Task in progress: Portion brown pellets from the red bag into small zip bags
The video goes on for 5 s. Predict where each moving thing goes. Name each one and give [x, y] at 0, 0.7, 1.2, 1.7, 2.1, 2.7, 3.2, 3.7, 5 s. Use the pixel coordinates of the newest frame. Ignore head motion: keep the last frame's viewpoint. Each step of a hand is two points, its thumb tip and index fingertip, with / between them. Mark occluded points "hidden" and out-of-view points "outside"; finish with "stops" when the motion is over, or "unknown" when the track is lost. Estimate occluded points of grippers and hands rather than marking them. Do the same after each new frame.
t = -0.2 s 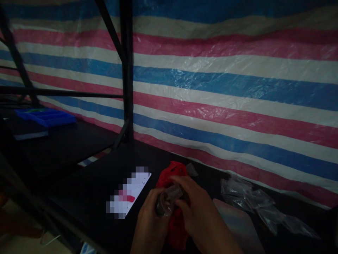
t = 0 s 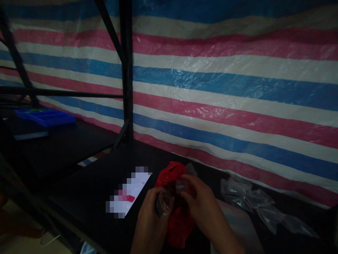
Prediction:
small clear zip bag with pellets: [164, 204] [170, 197] [234, 212] [240, 227] [240, 227] [242, 226] [233, 222] [186, 195] [181, 191]
small clear plastic scoop: [182, 187] [180, 192] [178, 196] [178, 196] [178, 196] hidden hidden hidden hidden
left hand: [171, 195]/[168, 193] [173, 200]/[170, 183] [174, 205]/[163, 187] [181, 213]/[178, 200] [190, 236]/[200, 229] [194, 220]/[198, 207] [187, 210]/[188, 197] [180, 202]/[183, 201] [172, 199]/[177, 191]
right hand: [184, 194]/[177, 176] [189, 196]/[182, 201] [246, 204]/[242, 210] [249, 210]/[243, 208] [257, 200]/[247, 195] [248, 213]/[243, 216] [221, 190]/[217, 193] [188, 175]/[185, 176] [180, 181]/[180, 171]

